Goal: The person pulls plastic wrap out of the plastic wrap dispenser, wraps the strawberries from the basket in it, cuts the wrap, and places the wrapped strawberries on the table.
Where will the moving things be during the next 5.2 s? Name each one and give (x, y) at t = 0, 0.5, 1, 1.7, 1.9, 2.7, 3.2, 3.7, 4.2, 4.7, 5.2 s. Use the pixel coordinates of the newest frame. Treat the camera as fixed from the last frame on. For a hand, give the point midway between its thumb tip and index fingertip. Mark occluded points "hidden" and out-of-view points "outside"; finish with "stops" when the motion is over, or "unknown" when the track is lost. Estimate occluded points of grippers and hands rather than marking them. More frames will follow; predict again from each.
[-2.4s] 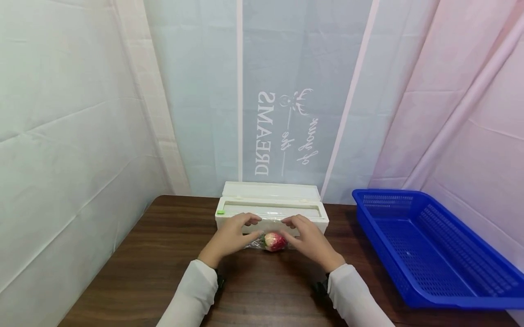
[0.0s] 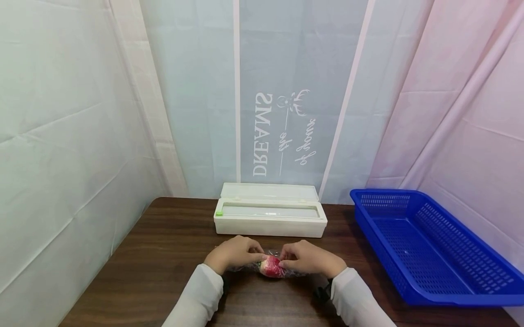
right hand: (284, 267) (273, 269) (272, 266) (273, 262) (274, 261) (277, 262) (276, 261) (277, 259) stops

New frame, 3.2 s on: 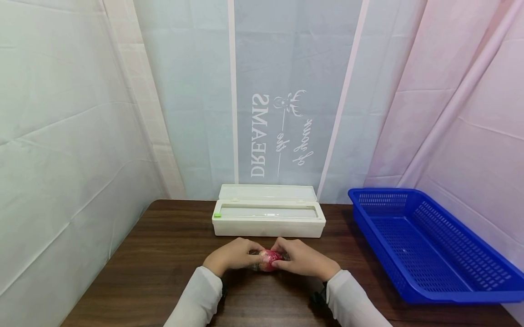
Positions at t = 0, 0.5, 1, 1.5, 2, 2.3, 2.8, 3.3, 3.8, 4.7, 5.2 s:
red strawberry: (269, 260) (270, 259) (269, 258) (269, 261) (269, 260) (270, 254) (272, 240) (275, 232) (277, 226) (272, 217) (274, 218)
sheet of clear plastic wrap: (267, 261) (267, 260) (267, 257) (265, 260) (266, 259) (267, 254) (269, 240) (270, 233) (273, 227) (269, 219) (270, 220)
left hand: (270, 259) (272, 257) (272, 261) (271, 266) (272, 265) (275, 260) (278, 244) (278, 235) (280, 228) (272, 219) (275, 219)
right hand: (275, 262) (276, 259) (275, 258) (275, 259) (276, 258) (275, 258) (281, 244) (286, 234) (290, 227) (288, 222) (286, 232)

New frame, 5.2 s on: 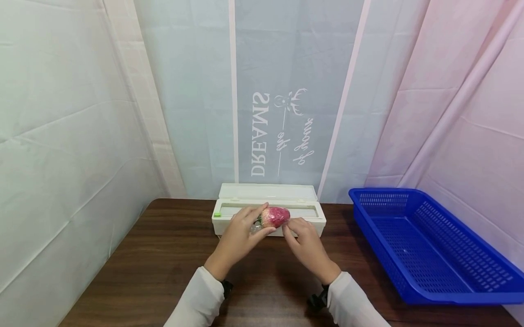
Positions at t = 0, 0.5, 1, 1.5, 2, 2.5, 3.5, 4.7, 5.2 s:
right hand: (286, 232) (276, 239) (269, 238) (284, 223) (290, 216) (290, 217) (282, 223) (289, 221) (287, 220)

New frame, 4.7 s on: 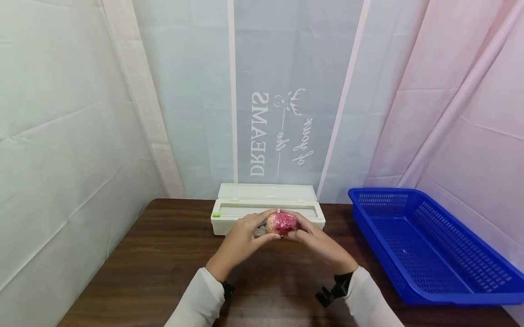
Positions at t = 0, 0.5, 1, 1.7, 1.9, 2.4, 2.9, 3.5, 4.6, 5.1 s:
red strawberry: (282, 223) (281, 223) (284, 218) (284, 214) (284, 214) (285, 212) (278, 218) (277, 218) (273, 222) (275, 224)
sheet of clear plastic wrap: (277, 224) (276, 224) (279, 218) (278, 214) (278, 214) (279, 212) (273, 217) (273, 217) (270, 221) (271, 222)
left hand: (282, 225) (280, 222) (271, 215) (267, 215) (267, 215) (264, 213) (263, 216) (270, 220) stops
right hand: (288, 222) (286, 221) (289, 215) (291, 213) (291, 212) (292, 211) (285, 216) (285, 217) (281, 221) (280, 221)

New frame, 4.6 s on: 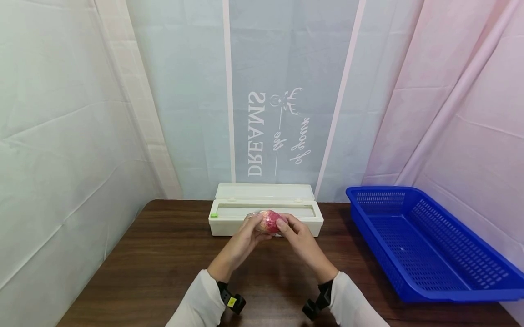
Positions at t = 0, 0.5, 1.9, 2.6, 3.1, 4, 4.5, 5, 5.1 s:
right hand: (279, 220) (278, 221) (279, 222) (276, 229) (278, 228) (286, 221) stops

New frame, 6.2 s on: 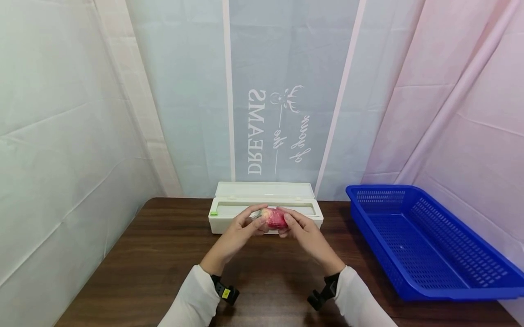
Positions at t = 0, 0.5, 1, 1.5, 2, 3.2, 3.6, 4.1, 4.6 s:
red strawberry: (274, 218) (274, 217) (275, 218) (275, 219) (274, 222) (270, 241) (268, 251) (267, 256) (268, 257)
sheet of clear plastic wrap: (272, 218) (272, 217) (273, 218) (272, 219) (271, 222) (267, 241) (266, 251) (266, 256) (267, 257)
left hand: (269, 214) (268, 213) (271, 220) (269, 220) (269, 225) (266, 246) (264, 255) (264, 259) (265, 260)
right hand: (285, 215) (286, 221) (285, 222) (286, 220) (284, 225) (277, 246) (275, 257) (275, 261) (275, 261)

